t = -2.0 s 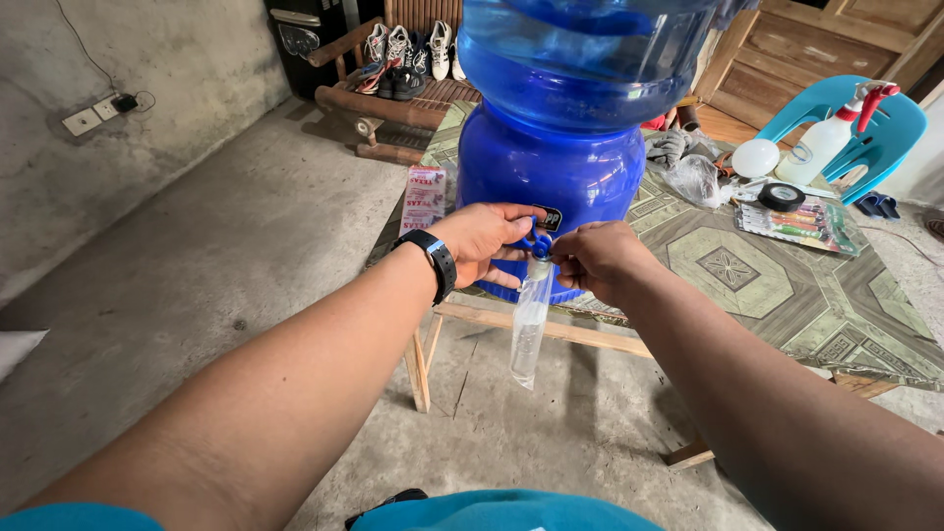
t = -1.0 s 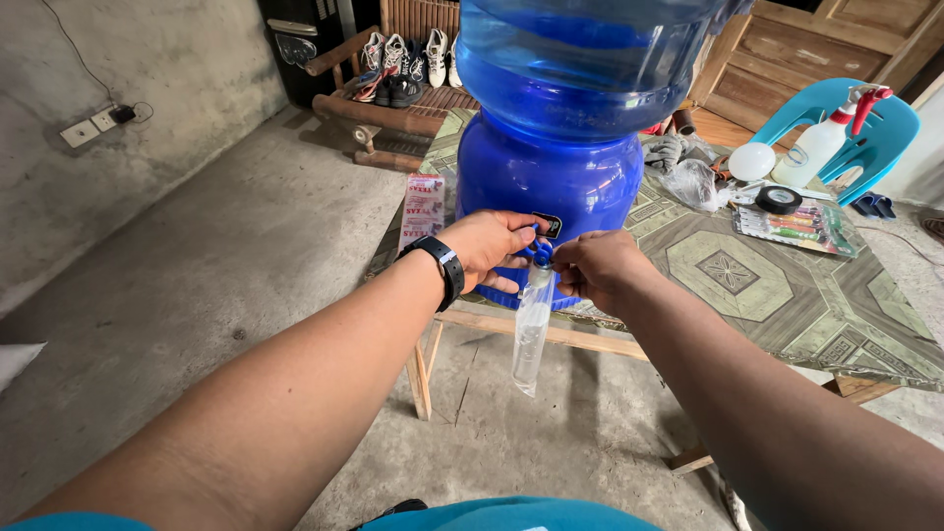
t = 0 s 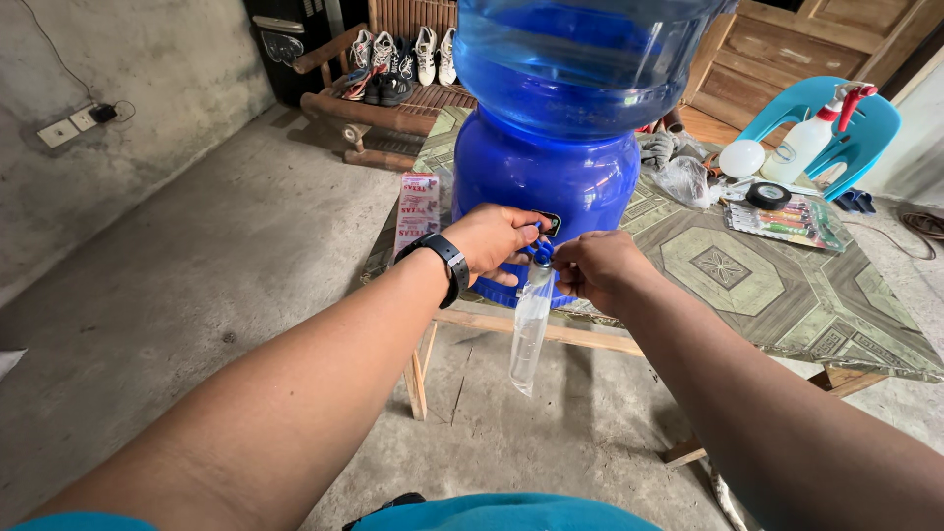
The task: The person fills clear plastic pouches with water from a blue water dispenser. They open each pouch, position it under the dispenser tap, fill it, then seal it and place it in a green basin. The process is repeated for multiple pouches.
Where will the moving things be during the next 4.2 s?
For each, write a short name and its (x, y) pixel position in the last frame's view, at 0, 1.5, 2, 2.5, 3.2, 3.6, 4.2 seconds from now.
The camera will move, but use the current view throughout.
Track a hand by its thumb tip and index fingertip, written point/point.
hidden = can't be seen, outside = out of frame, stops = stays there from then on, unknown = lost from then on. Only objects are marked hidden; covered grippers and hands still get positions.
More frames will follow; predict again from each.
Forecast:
clear plastic pouch: (529, 330) (529, 328) (535, 332) (538, 346) (687, 293) (763, 205) (746, 162)
blue dispenser tap lever: (541, 249) (541, 248) (578, 256) (623, 265) (623, 265) (623, 265) hidden
left hand: (539, 232)/(552, 229) (543, 232)/(554, 227) (564, 245)/(571, 236) (516, 279)/(508, 280) (744, 158)/(725, 158) (843, 28)/(822, 23) (805, 39)/(799, 27)
right hand: (556, 252)/(564, 255) (557, 252)/(563, 255) (556, 252)/(563, 252) (550, 286)/(554, 288) (789, 178)/(782, 187) (921, 29)/(942, 32) outside

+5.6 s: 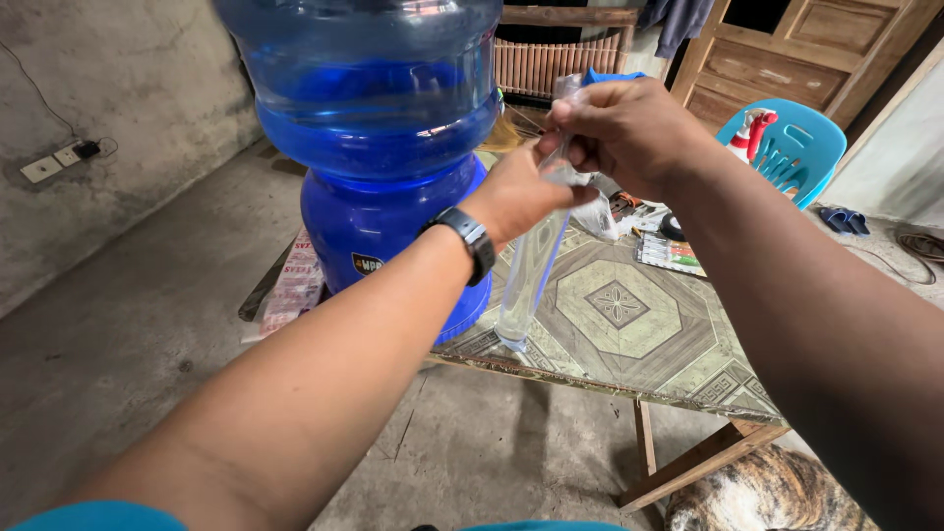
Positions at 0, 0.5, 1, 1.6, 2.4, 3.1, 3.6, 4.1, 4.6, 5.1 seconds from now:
clear plastic pouch: (535, 243) (532, 238) (535, 240) (541, 243) (657, 290) (572, 279) (574, 289) (606, 277) (533, 246) (552, 250)
left hand: (593, 192)/(587, 158) (576, 170)/(571, 166) (566, 166)/(564, 163) (584, 160)/(579, 156) (651, 72)/(672, 86) (613, 94)/(612, 108) (617, 126)/(620, 141) (632, 83)/(634, 96) (570, 105)/(574, 117) (576, 105)/(580, 115)
right hand: (560, 104)/(554, 123) (561, 104)/(562, 123) (593, 104)/(591, 121) (624, 78)/(626, 103) (721, 249)/(574, 283) (624, 236)/(568, 243) (564, 273)/(543, 263) (656, 258)/(553, 258) (535, 271)/(524, 226) (525, 271)/(526, 236)

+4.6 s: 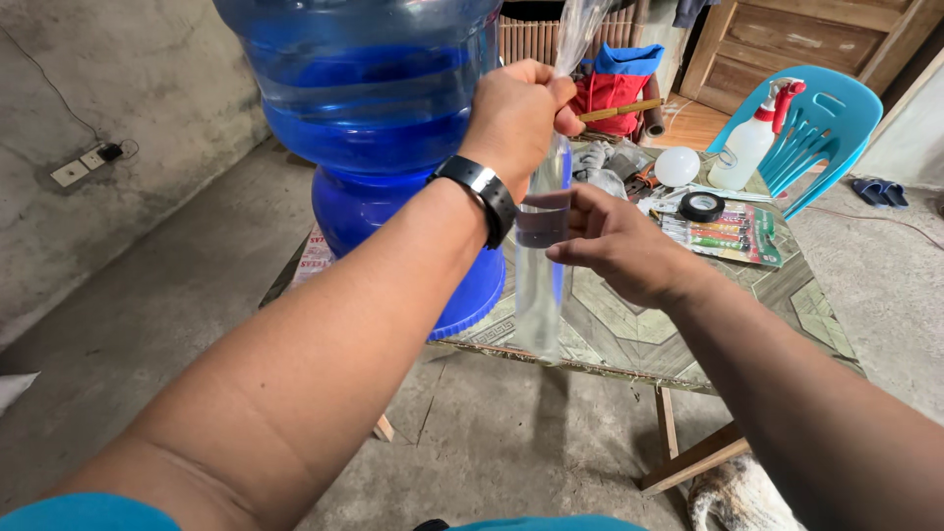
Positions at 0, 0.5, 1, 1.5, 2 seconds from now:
clear plastic pouch: (543, 229) (563, 231) (551, 219) (534, 243) (534, 240)
left hand: (577, 81)/(581, 93) (583, 80)/(587, 90) (582, 117)/(587, 128) (579, 166)/(580, 178) (564, 190)/(553, 186)
right hand: (545, 254)/(534, 208) (536, 254)/(536, 218) (523, 256)/(552, 206) (579, 183)/(579, 163) (593, 168)/(588, 161)

